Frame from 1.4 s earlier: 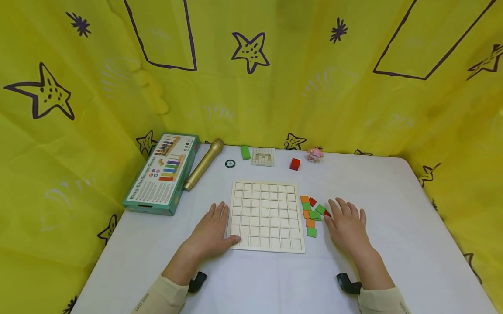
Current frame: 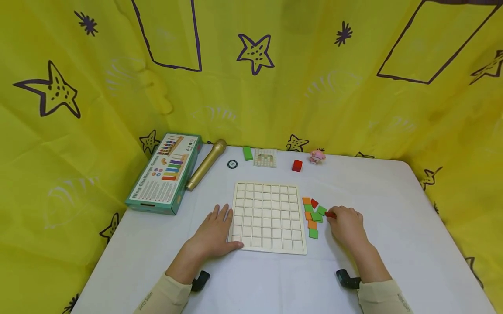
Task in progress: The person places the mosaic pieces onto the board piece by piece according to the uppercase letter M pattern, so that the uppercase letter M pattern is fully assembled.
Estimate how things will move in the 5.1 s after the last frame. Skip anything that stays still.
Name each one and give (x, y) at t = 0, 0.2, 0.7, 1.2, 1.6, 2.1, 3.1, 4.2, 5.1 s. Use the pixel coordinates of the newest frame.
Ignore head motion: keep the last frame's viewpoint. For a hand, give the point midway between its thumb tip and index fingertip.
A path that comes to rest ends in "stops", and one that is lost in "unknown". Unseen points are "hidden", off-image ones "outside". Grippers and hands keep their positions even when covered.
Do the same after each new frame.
red quarter-circle mosaic piece: (330, 215) (332, 213) (328, 204) (306, 199) (287, 199) (269, 201) (250, 201) stops
right hand: (333, 217) (335, 216) (328, 205) (307, 202) (289, 199) (274, 200) (255, 200) stops

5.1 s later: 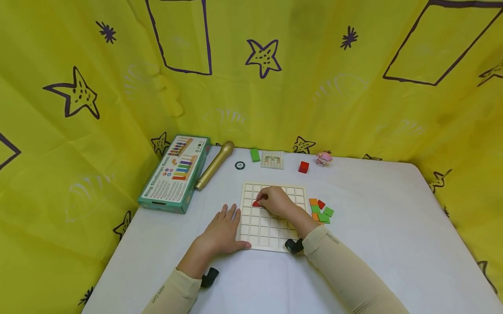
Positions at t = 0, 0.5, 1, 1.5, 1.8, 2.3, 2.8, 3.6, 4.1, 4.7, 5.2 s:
green square mosaic piece: (324, 217) (324, 217) (324, 217) (324, 217) (324, 217) (324, 217) (322, 216) (323, 215) (321, 216) (311, 208) (304, 199)
right hand: (260, 203) (268, 201) (284, 204) (303, 207) (313, 208) (323, 212) (325, 218) (326, 219) (326, 216) (316, 207) (309, 198)

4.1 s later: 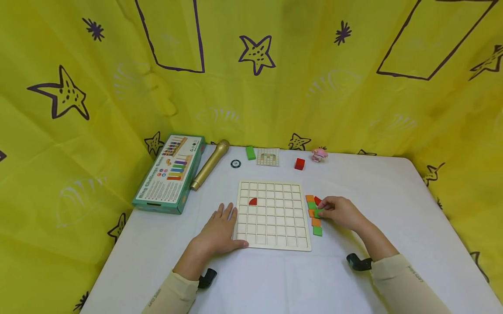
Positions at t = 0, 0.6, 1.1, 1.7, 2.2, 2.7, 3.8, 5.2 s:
green square mosaic piece: (317, 213) (308, 205) (300, 197) (287, 197) (276, 197) (267, 200) (262, 202) (262, 201)
right hand: (322, 213) (312, 203) (305, 195) (292, 195) (280, 196) (272, 199) (266, 200) (267, 201)

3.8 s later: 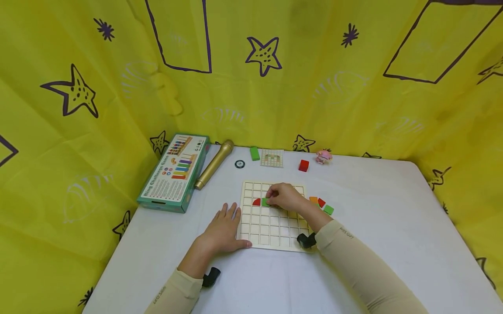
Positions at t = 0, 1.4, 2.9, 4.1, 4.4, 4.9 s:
right hand: (270, 201) (270, 201) (315, 193) (318, 200) stops

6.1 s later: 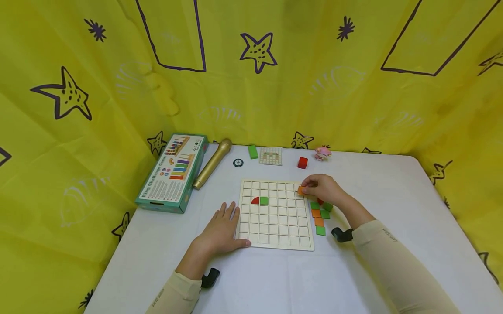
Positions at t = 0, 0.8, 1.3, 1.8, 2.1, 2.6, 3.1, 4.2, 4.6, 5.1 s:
orange square mosaic piece: (301, 191) (289, 192) (283, 195) (278, 197) (276, 199) (273, 201) stops
right hand: (306, 190) (293, 191) (288, 194) (284, 195) (282, 197) (279, 199) (277, 201) (277, 202) (278, 199) (288, 195)

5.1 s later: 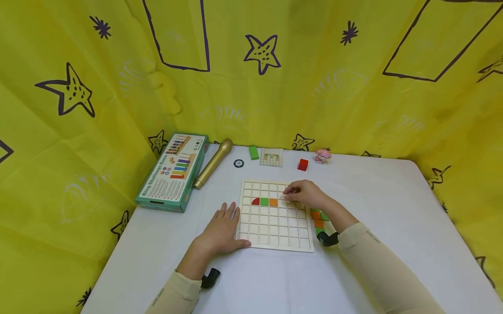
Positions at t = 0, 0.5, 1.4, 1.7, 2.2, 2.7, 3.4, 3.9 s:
right hand: (288, 197) (297, 196) (315, 200) (322, 203) (330, 206) stops

